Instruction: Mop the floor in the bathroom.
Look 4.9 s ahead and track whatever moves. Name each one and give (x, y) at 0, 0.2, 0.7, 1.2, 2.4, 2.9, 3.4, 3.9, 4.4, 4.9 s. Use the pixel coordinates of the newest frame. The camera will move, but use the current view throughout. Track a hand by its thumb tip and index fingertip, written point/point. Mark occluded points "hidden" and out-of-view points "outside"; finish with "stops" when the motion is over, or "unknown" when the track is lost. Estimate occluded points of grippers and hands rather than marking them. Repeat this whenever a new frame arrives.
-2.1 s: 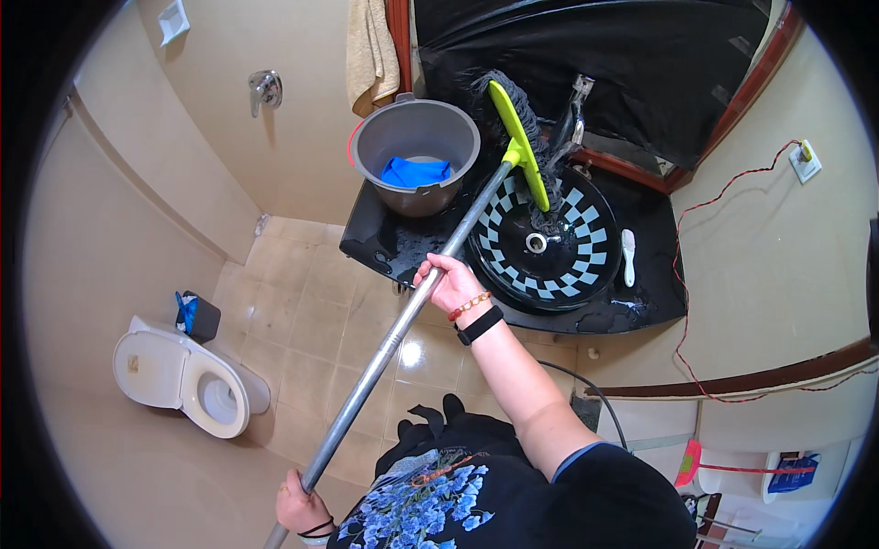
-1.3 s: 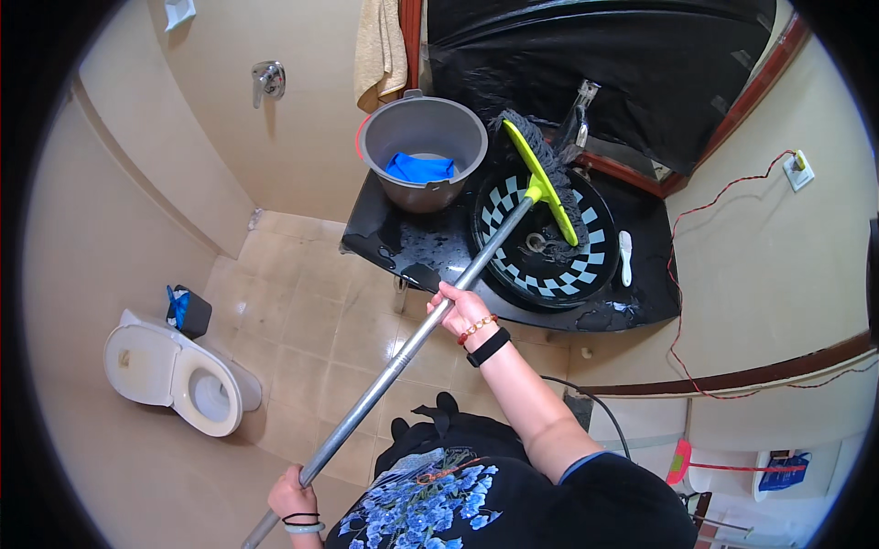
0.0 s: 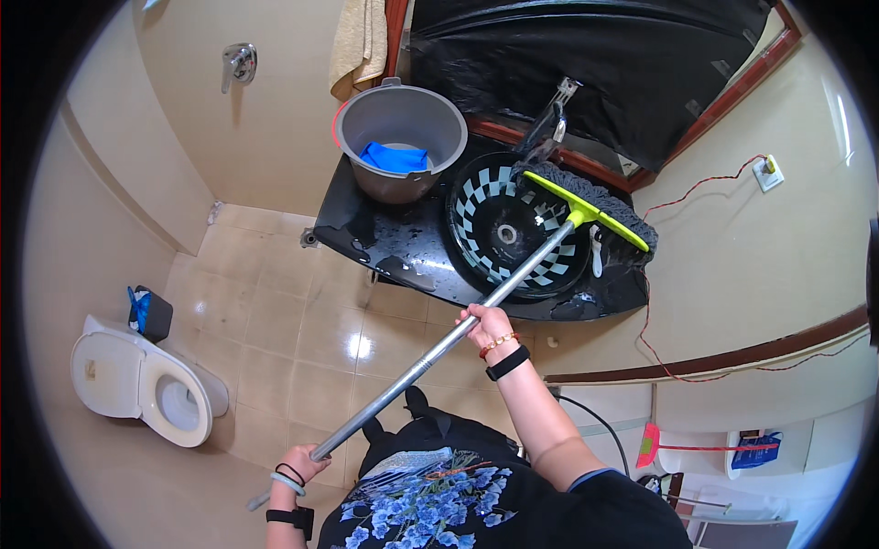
lime-green flat mop with metal pole: (490, 302) (487, 295) (453, 281) (435, 255) (420, 277) (414, 274) (429, 272) (440, 279) (439, 278) (427, 302)
left hand: (330, 463)/(325, 459) (328, 465)/(323, 460) (303, 464)/(301, 463) (279, 475)/(274, 464) (274, 484)/(271, 477) (268, 487)/(264, 477) (274, 496)/(270, 487) (289, 496)/(284, 492) (293, 491)/(289, 487) (306, 495)/(303, 490)
right hand: (471, 305)/(472, 305) (465, 303)/(465, 302) (435, 287)/(436, 286) (419, 251)/(419, 254) (571, 103)/(576, 90) (513, 189)/(506, 191) (417, 283)/(398, 285) (409, 326)/(397, 324) unknown

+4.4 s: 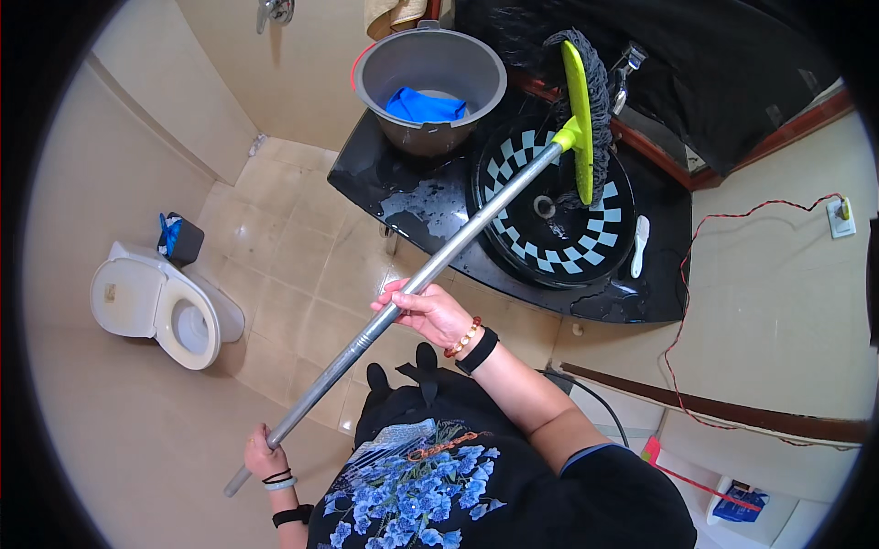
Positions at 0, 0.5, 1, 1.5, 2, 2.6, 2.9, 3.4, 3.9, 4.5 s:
lime-green flat mop with metal pole: (459, 242) (431, 269) (430, 277) (427, 278) (407, 294) (392, 306) (387, 313) (393, 308) (400, 303) (412, 296)
left hand: (265, 432)/(263, 428) (275, 439)/(273, 434) (289, 439)/(284, 432) (289, 433)/(284, 425) (297, 434)/(288, 419) (301, 437)/(291, 421) (288, 450)/(271, 431) (288, 441)/(278, 430) (291, 440)/(284, 432) (311, 441)/(302, 430)

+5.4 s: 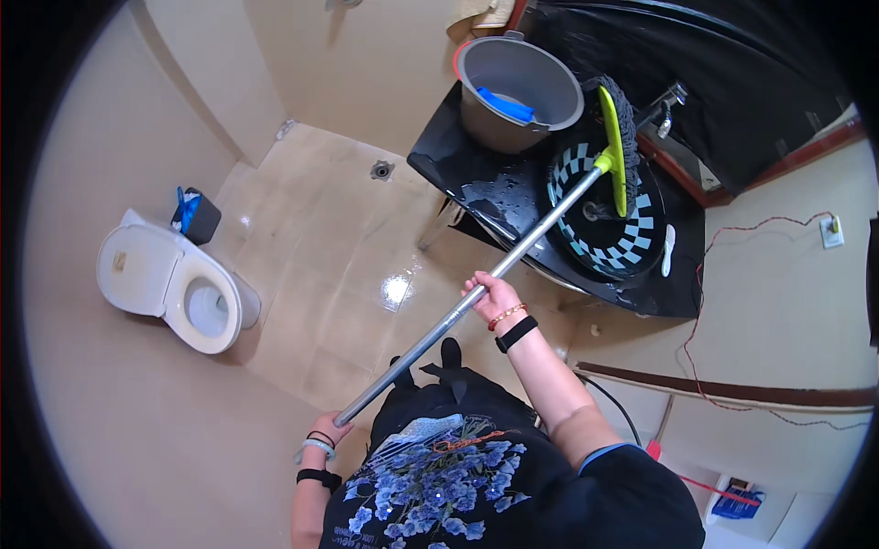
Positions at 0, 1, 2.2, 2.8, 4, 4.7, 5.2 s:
lime-green flat mop with metal pole: (515, 255) (528, 268) (534, 257) (547, 259) (534, 260) (522, 248) (529, 255)
left hand: (353, 426)/(345, 421) (319, 412)/(314, 405) (352, 411)/(342, 409) (384, 418)/(371, 417) (382, 398)/(369, 380) (396, 392)/(387, 371) (409, 392)/(398, 374)
right hand: (478, 274)/(479, 274) (469, 298)/(472, 295) (478, 291)/(480, 290) (484, 302)/(487, 301) (473, 294)/(476, 296) (464, 298)/(468, 297) (469, 303)/(471, 302)

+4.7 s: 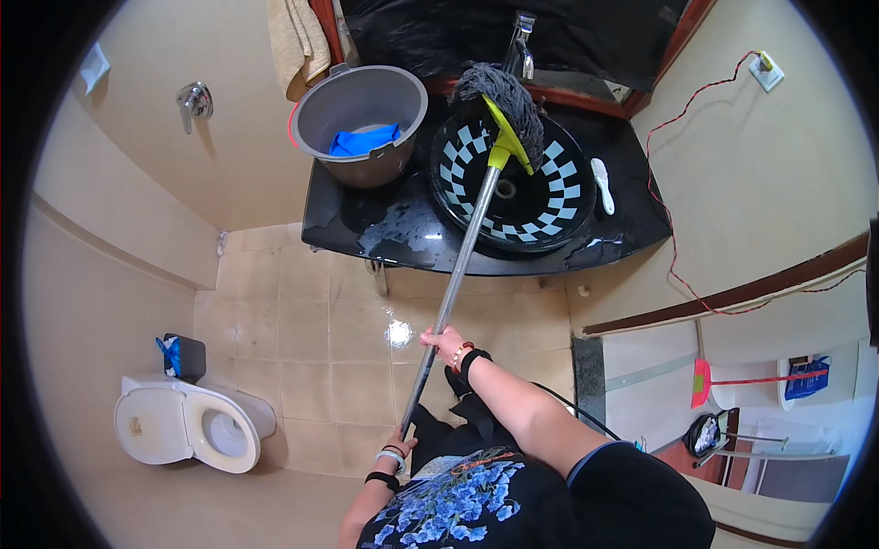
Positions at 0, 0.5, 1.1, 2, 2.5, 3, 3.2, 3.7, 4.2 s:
lime-green flat mop with metal pole: (463, 258) (472, 262) (476, 268) (499, 280) (492, 286) (484, 279) (476, 279) (469, 274) (466, 274)
left hand: (414, 441)/(398, 424) (424, 437)/(408, 424) (417, 444)/(404, 435) (407, 449)/(401, 449) (400, 460)/(396, 458) (397, 465)/(391, 461) (395, 469)/(389, 461) (388, 473)/(384, 465) (388, 474)/(383, 465)
right hand: (423, 336)/(428, 333) (430, 339)/(433, 336) (430, 342)/(433, 340) (433, 350)/(439, 346) (427, 358)/(431, 355) (416, 363)/(423, 353) (413, 364)/(419, 354) (404, 367)/(410, 360) (403, 367)/(408, 356)

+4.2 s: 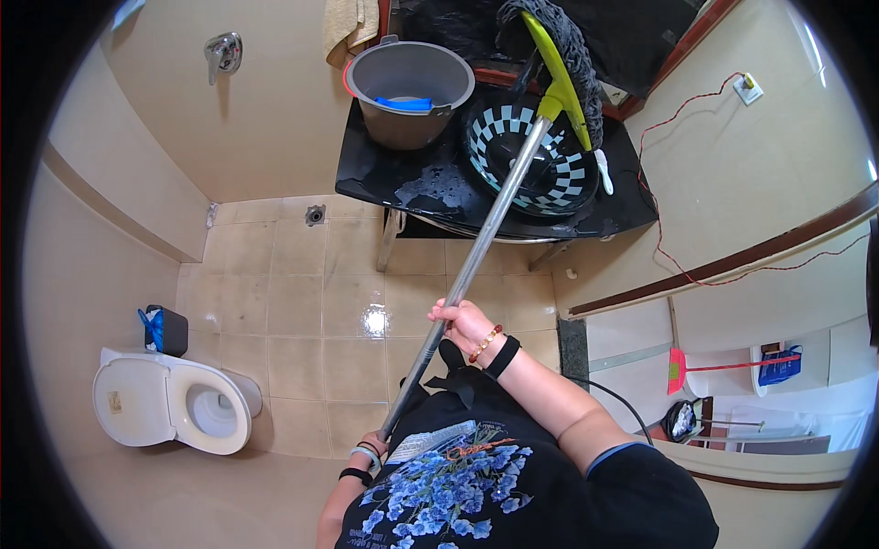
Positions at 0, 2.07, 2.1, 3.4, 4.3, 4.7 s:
lime-green flat mop with metal pole: (486, 235) (516, 340) (518, 344) (548, 372) (663, 377) (666, 364)
left hand: (394, 445)/(388, 437) (303, 431)/(299, 414) (296, 421)/(292, 405) (576, 375)/(581, 352) (686, 395)/(692, 384) (664, 377)/(668, 371)
right hand: (436, 313)/(439, 303) (457, 362)/(457, 355) (462, 361)/(461, 355) (559, 364)/(555, 367) (629, 374)/(625, 375) (642, 359)/(638, 361)

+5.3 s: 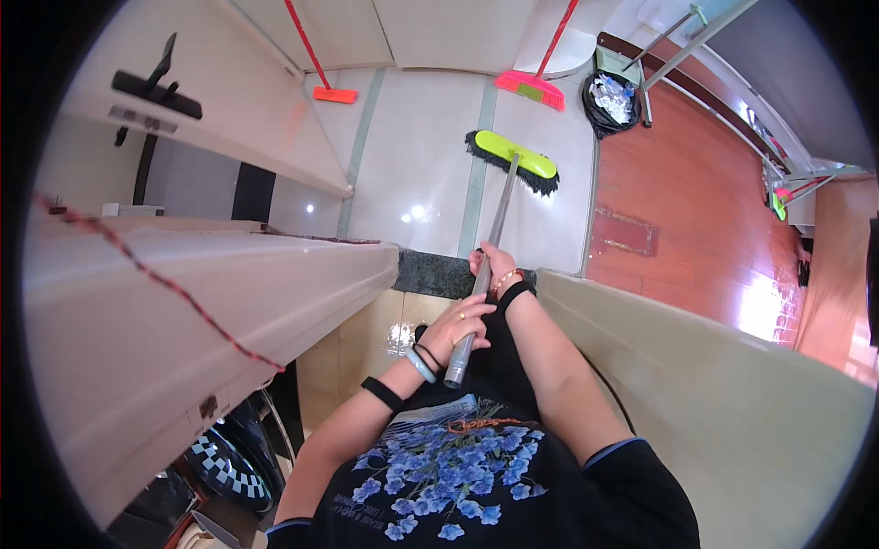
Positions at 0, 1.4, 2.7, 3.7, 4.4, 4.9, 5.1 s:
lime-green flat mop with metal pole: (496, 233) (385, 256) (409, 111) (460, 146) (460, 225) (531, 180) (539, 171)
left hand: (487, 342)/(479, 333) (369, 438)/(364, 417) (427, 192)/(418, 185) (451, 284)/(441, 256) (354, 383)/(360, 346) (468, 275)/(471, 257) (484, 268)/(483, 251)
right hand: (483, 241)/(478, 250) (368, 360)/(374, 369) (408, 160)/(409, 164) (442, 212)/(444, 222) (398, 311)/(400, 328) (494, 223)/(495, 229) (508, 216)/(509, 219)

